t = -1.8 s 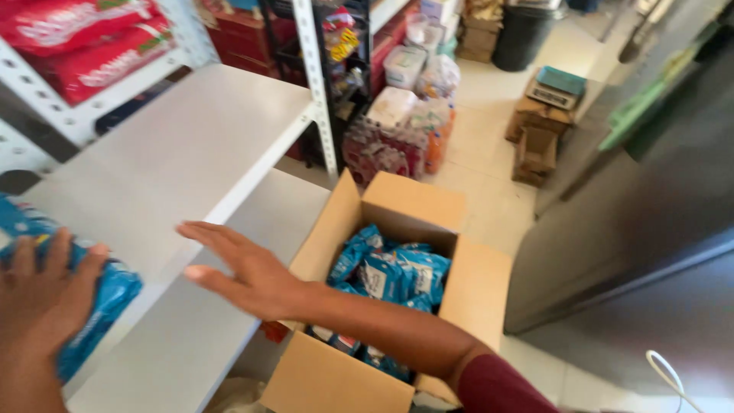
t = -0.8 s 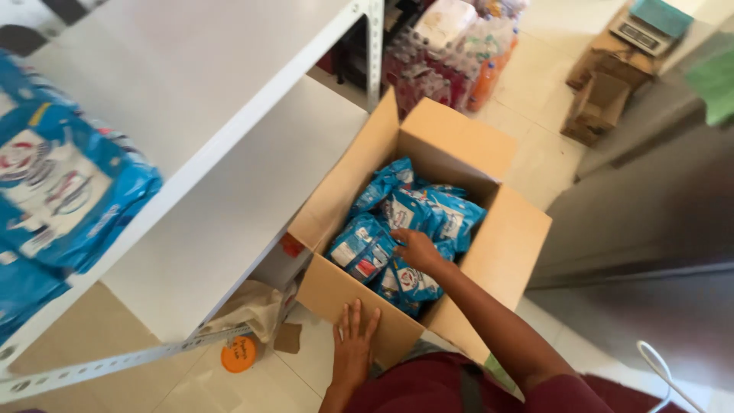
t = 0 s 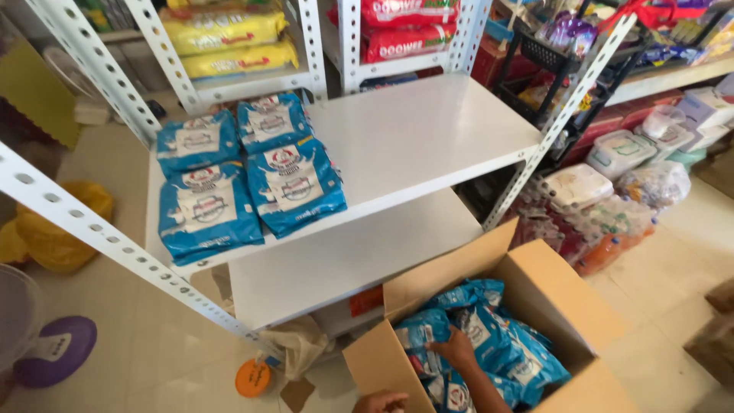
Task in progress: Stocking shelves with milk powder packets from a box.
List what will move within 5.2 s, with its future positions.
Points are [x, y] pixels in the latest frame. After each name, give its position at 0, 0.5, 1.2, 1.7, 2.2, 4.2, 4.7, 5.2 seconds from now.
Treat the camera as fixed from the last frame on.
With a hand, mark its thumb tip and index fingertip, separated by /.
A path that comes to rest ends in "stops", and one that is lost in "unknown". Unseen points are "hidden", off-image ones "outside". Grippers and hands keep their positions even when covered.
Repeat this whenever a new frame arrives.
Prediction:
blue Bear Brand milk powder packet: [422, 341] [455, 324] [429, 356] [431, 370] [426, 378] [423, 336] [423, 334] [440, 332]
left hand: [405, 406]/[412, 391] [397, 365]/[417, 368] [403, 344]/[401, 323] [416, 367]/[413, 336] [403, 358]/[405, 333] unknown
right hand: [425, 346]/[442, 331] [475, 355]/[471, 336] [481, 360]/[488, 322] [453, 347]/[461, 325] [463, 331]/[457, 327] [459, 333]/[447, 335] [452, 329]/[446, 333] [460, 330]/[452, 326]

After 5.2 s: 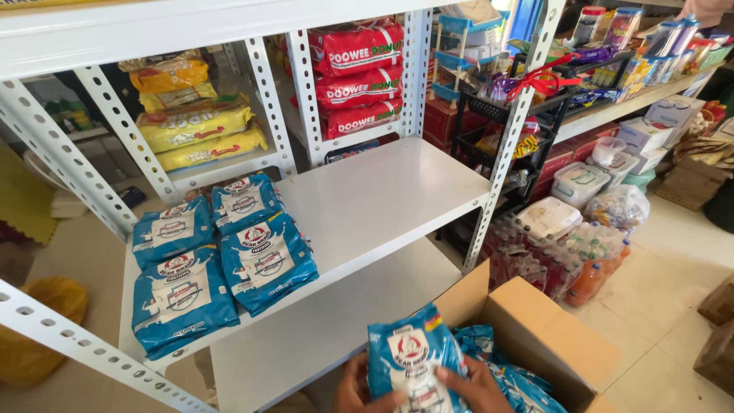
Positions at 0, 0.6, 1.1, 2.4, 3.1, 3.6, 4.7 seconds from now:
blue Bear Brand milk powder packet: [416, 369] [361, 186] [322, 181] [319, 185] [310, 179] stops
blue Bear Brand milk powder packet: [479, 372] [479, 372] [479, 372] [479, 372] [479, 372] [488, 381] [490, 354]
right hand: [437, 364]/[432, 362] [387, 161]/[381, 164] [342, 161]/[341, 169] [340, 179]/[333, 163] [461, 327]/[456, 320] [494, 385]/[510, 370] [510, 356]/[525, 358]

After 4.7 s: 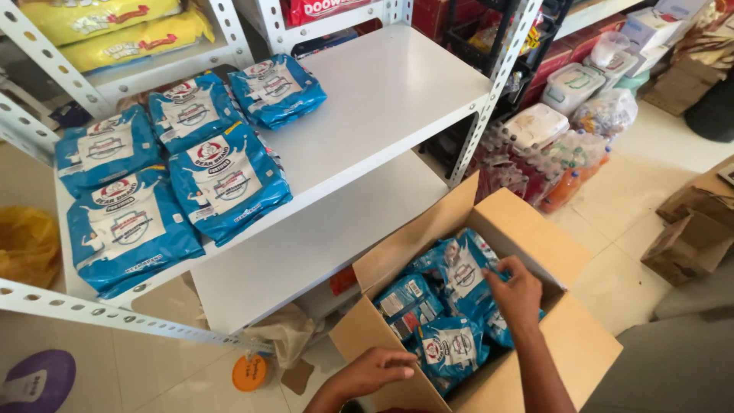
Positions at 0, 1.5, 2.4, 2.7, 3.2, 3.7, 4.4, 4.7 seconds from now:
blue Bear Brand milk powder packet: [466, 272] [394, 302] [317, 133] [306, 136] [304, 139] [303, 140] [291, 136] [289, 140]
left hand: [410, 373]/[415, 359] [393, 314]/[379, 289] [278, 120]/[258, 116] [264, 123]/[248, 117] [254, 129]/[245, 122] [253, 132]/[244, 112] [267, 119]/[257, 101] [265, 127]/[256, 105]
right hand: [485, 273]/[499, 274] [417, 276]/[410, 279] [348, 99]/[345, 98] [334, 103]/[336, 105] [333, 115]/[335, 115] [325, 115]/[327, 92] [283, 143]/[280, 120] [331, 145]/[322, 114]

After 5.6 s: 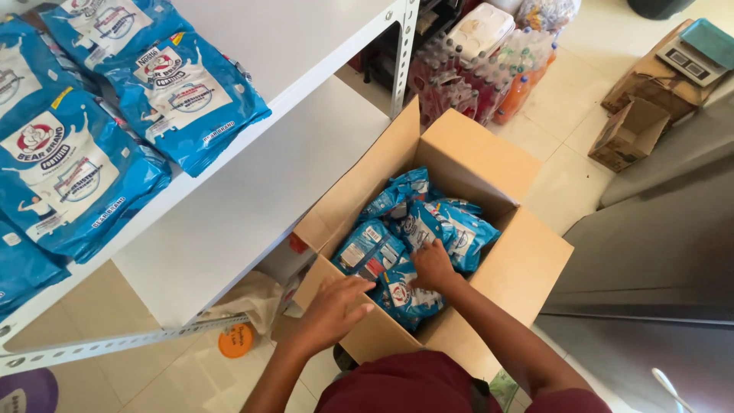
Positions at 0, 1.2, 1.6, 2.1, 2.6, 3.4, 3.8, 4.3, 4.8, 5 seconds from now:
blue Bear Brand milk powder packet: [407, 295] [375, 273] [382, 251] [380, 241] [389, 241] [348, 272] [351, 268] [328, 255] [328, 250] [329, 233]
left hand: [370, 309]/[370, 285] [372, 296]/[351, 252] [333, 282]/[334, 271] [341, 287]/[339, 287] [336, 307]/[328, 301] [345, 271]/[335, 245] [351, 288]/[326, 241] [323, 273]/[300, 231] [304, 247]/[298, 227] [302, 226]/[300, 206]
right hand: [410, 289]/[414, 262] [385, 246]/[382, 230] [399, 210]/[383, 216] [414, 206]/[397, 205] [421, 203]/[413, 197] [384, 224]/[381, 210] [383, 218]/[376, 211] [369, 269]/[363, 259] [368, 235]/[360, 226] [374, 223]/[362, 214]

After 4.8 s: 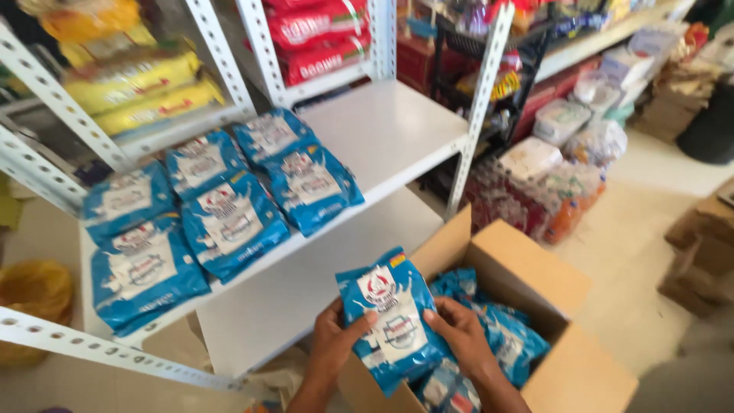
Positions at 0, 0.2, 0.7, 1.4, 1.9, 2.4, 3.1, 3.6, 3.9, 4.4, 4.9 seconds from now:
blue Bear Brand milk powder packet: [391, 321] [396, 303] [402, 169] [340, 121] [340, 122] [335, 118] [341, 113] stops
blue Bear Brand milk powder packet: hidden hidden hidden hidden hidden hidden [483, 301] [478, 345] [481, 333] [487, 335] [429, 345]
left hand: [372, 314]/[367, 298] [378, 292]/[375, 279] [368, 151]/[356, 141] [304, 101]/[296, 95] [315, 105]/[309, 106] [347, 126]/[332, 106] [426, 240]/[418, 204] outside/[428, 397] outside [412, 404]/[421, 390] [410, 354]/[398, 325]
right hand: [425, 314]/[419, 307] [433, 303]/[421, 296] [445, 167]/[434, 166] [366, 109]/[371, 109] [364, 112]/[368, 108] [367, 114]/[364, 100] [486, 245]/[484, 238] [487, 338]/[502, 335] [467, 343]/[495, 331] [484, 349]/[499, 336] [444, 364]/[444, 334]

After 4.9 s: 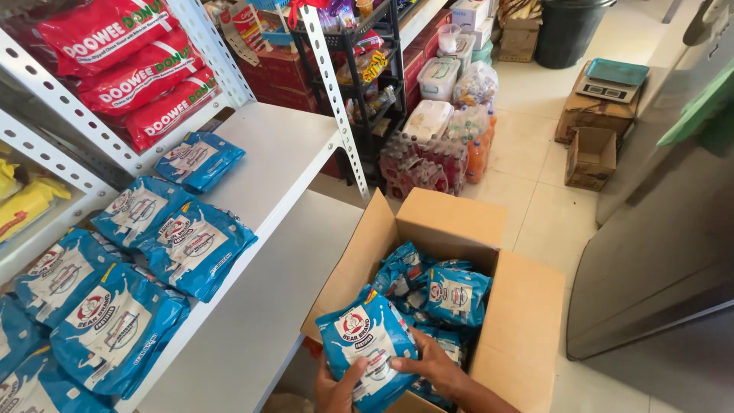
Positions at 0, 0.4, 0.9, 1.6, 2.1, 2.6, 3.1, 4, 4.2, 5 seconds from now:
blue Bear Brand milk powder packet: [368, 348] [380, 374] [376, 386] [367, 389] [359, 389] [369, 360] [367, 362] [244, 175] [233, 171] [226, 196]
left hand: [364, 359]/[346, 336] [372, 382]/[357, 346] [337, 363]/[335, 346] [328, 367]/[331, 361] [324, 364]/[325, 359] [365, 369]/[360, 330] [368, 365]/[363, 340] [223, 154]/[225, 160] [207, 161]/[199, 169] [259, 176]/[241, 157]
right hand: [393, 355]/[389, 324] [400, 339]/[389, 323] [395, 344]/[388, 340] [384, 371]/[381, 352] [389, 361]/[380, 354] [387, 295]/[382, 294] [396, 353]/[393, 324] [302, 138]/[298, 132] [275, 144]/[276, 138] [258, 160]/[249, 138]

